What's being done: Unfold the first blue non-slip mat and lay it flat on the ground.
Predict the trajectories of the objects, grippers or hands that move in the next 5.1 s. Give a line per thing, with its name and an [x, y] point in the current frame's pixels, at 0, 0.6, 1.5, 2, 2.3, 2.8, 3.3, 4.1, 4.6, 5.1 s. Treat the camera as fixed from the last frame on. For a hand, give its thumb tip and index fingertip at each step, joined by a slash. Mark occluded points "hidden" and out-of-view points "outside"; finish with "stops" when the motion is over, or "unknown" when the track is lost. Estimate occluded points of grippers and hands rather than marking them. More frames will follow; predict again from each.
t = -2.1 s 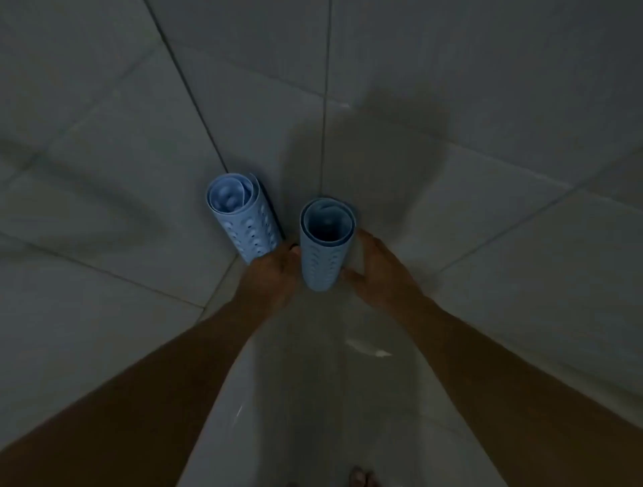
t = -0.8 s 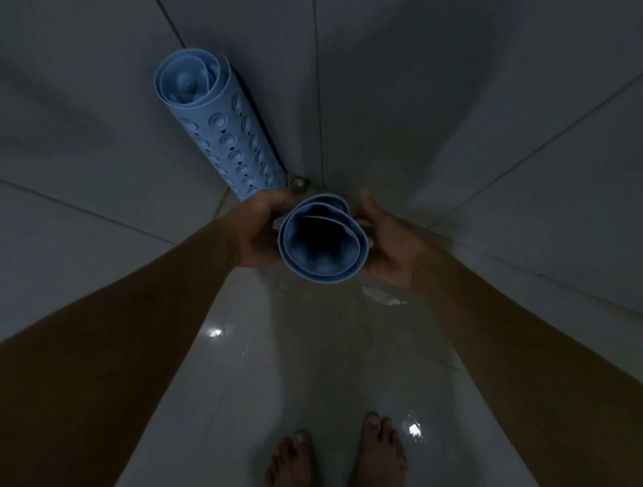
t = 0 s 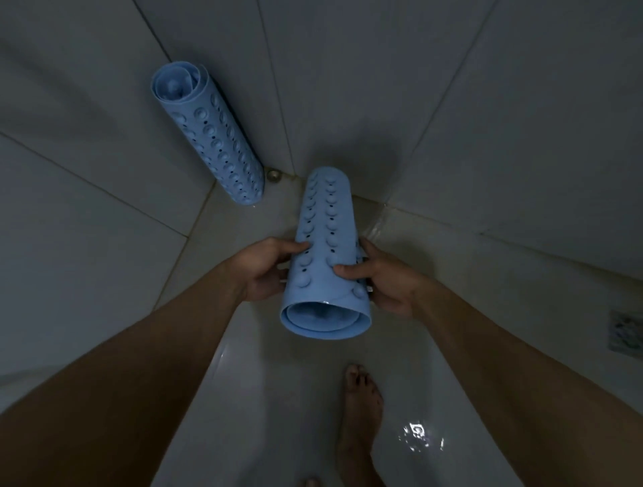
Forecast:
blue non-slip bath mat: [327, 251] [410, 331] [400, 353] [392, 353] [391, 346] [378, 340] [383, 333] [380, 326] [392, 329] [402, 327]
left hand: [311, 247]/[315, 249] [398, 346]/[393, 315] [386, 377]/[399, 337] [399, 349]/[386, 325] [378, 338]/[358, 314] [363, 352]/[350, 324] [378, 348]/[360, 317] [374, 340]/[354, 309] [386, 346]/[376, 315] [404, 346]/[407, 321]
right hand: [331, 272]/[332, 238] [416, 380]/[422, 319] [397, 392]/[418, 345] [406, 370]/[410, 352] [399, 362]/[416, 355] [385, 362]/[401, 339] [382, 363]/[403, 335] [391, 358]/[416, 332] [410, 361]/[442, 337] [440, 371]/[451, 345]

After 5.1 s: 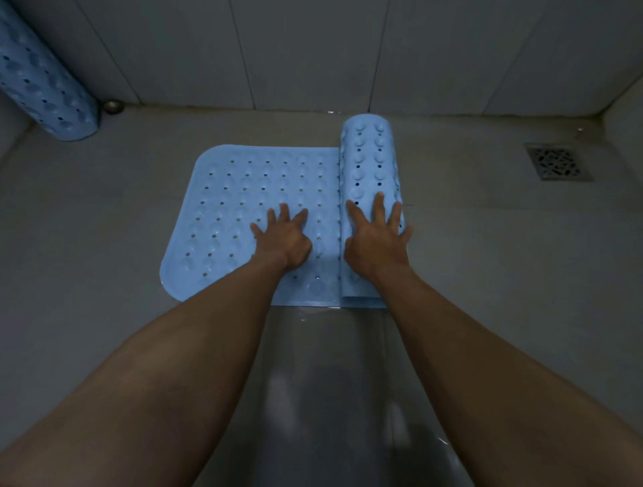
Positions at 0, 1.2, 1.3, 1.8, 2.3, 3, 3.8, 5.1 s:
blue non-slip bath mat: [298, 216] [317, 224] [319, 222] [339, 226] [344, 219] stops
left hand: [304, 233]/[301, 206] [405, 245]/[383, 212] [409, 243]/[388, 212] [435, 249]/[414, 215] [433, 250]/[414, 216] [358, 218]/[348, 191] [257, 172]/[247, 153] [263, 166]/[247, 142]
right hand: [352, 239]/[354, 200] [456, 266]/[468, 232] [463, 264]/[480, 231] [464, 262]/[480, 236] [464, 266]/[479, 240] [419, 232]/[436, 207] [288, 173]/[297, 153] [284, 170]/[298, 147]

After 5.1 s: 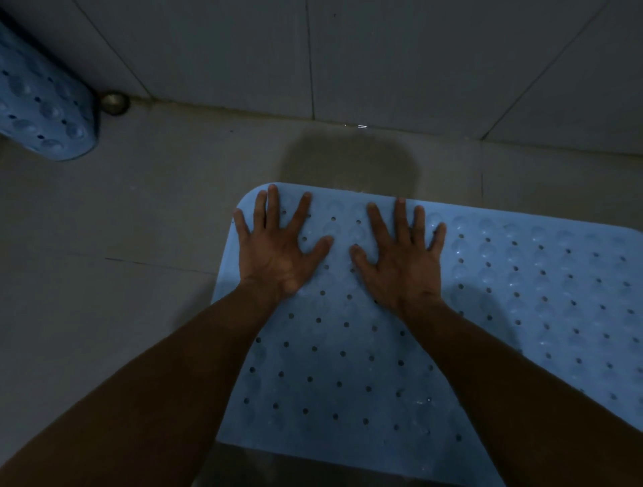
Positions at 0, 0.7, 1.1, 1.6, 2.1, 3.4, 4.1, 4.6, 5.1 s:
left hand: [327, 235]/[304, 190] [343, 240]/[332, 196] [529, 285]/[509, 234] [564, 307]/[520, 244] [564, 305]/[526, 243] [308, 352]/[291, 305] [309, 349]/[291, 302] [543, 393]/[518, 330] [572, 412]/[523, 332]
right hand: [357, 245]/[378, 203] [399, 254]/[414, 209] [577, 297]/[608, 259] [582, 305]/[605, 264] [590, 304]/[616, 265] [368, 366]/[386, 322] [388, 380]/[405, 330] [592, 401]/[616, 354] [597, 404]/[629, 360]

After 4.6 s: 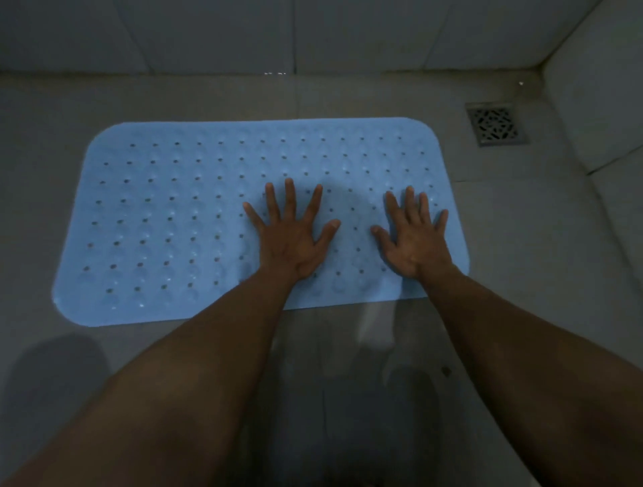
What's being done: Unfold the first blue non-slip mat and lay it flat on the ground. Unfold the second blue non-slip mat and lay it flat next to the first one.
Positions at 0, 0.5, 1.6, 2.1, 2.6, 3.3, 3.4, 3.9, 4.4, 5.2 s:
left hand: [335, 223]/[316, 187] [360, 233]/[324, 191] [159, 168]/[128, 123] outside outside outside outside outside outside outside
right hand: [376, 226]/[392, 195] [383, 229]/[401, 196] [257, 164]/[275, 114] outside outside outside outside outside outside outside

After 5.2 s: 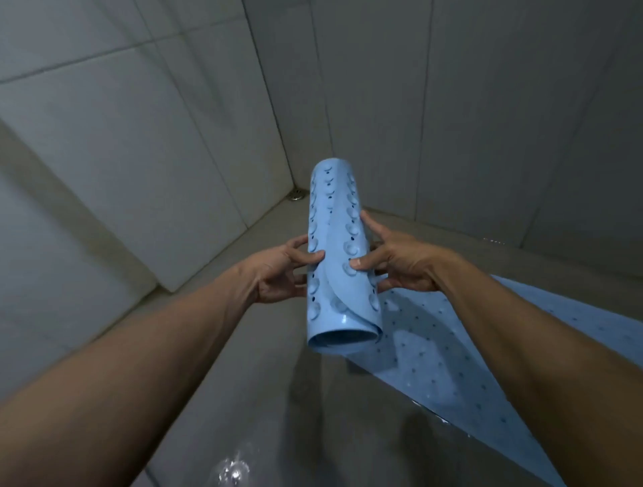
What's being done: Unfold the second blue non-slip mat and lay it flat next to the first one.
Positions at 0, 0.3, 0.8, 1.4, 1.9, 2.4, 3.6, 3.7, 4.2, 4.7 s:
blue non-slip bath mat: [339, 253] [350, 299] [325, 352] [335, 399] [338, 441] [343, 449] [334, 486] outside [322, 471] [330, 474]
left hand: [327, 262]/[326, 238] [339, 316]/[335, 281] [299, 375]/[313, 330] [299, 429]/[319, 381] [299, 479]/[313, 421] [307, 485]/[322, 429] outside/[294, 424] outside/[293, 414] [265, 454]/[276, 398] [272, 467]/[282, 404]
right hand: [350, 273]/[356, 215] [362, 328]/[369, 259] [318, 405]/[353, 317] [312, 459]/[358, 364] outside/[368, 425] outside/[375, 435] outside outside outside outside

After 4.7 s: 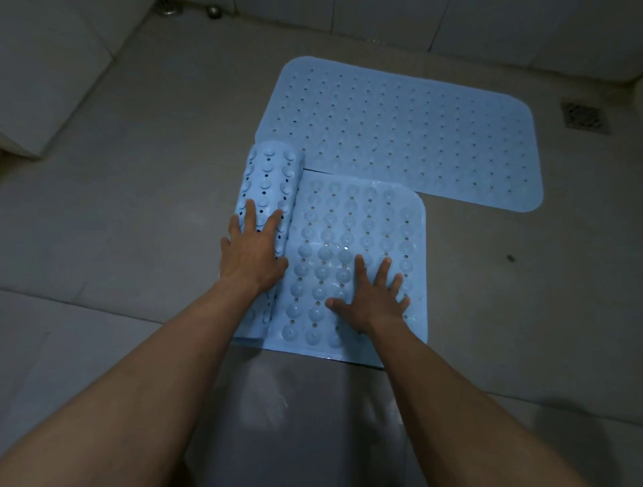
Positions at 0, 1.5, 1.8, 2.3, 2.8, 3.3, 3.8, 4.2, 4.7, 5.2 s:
blue non-slip bath mat: [327, 256] [380, 272] [383, 274] [374, 272] [349, 265] [329, 262] [360, 270] [368, 269] [373, 272] [391, 277]
left hand: [286, 258]/[276, 208] [294, 257]/[269, 219] [284, 262]/[281, 221] [247, 248]/[248, 195] [268, 259]/[262, 219] [270, 260]/[262, 222] [292, 264]/[283, 226] [292, 263]/[284, 226] [291, 262]/[282, 223] [306, 267]/[296, 228]
right hand: [327, 298]/[362, 255] [393, 288]/[403, 260] [332, 273]/[361, 243] [335, 281]/[363, 248] [333, 285]/[375, 246] [339, 287]/[376, 249] [364, 292]/[400, 254] [364, 293]/[399, 252] [362, 292]/[399, 251] [380, 296]/[416, 255]

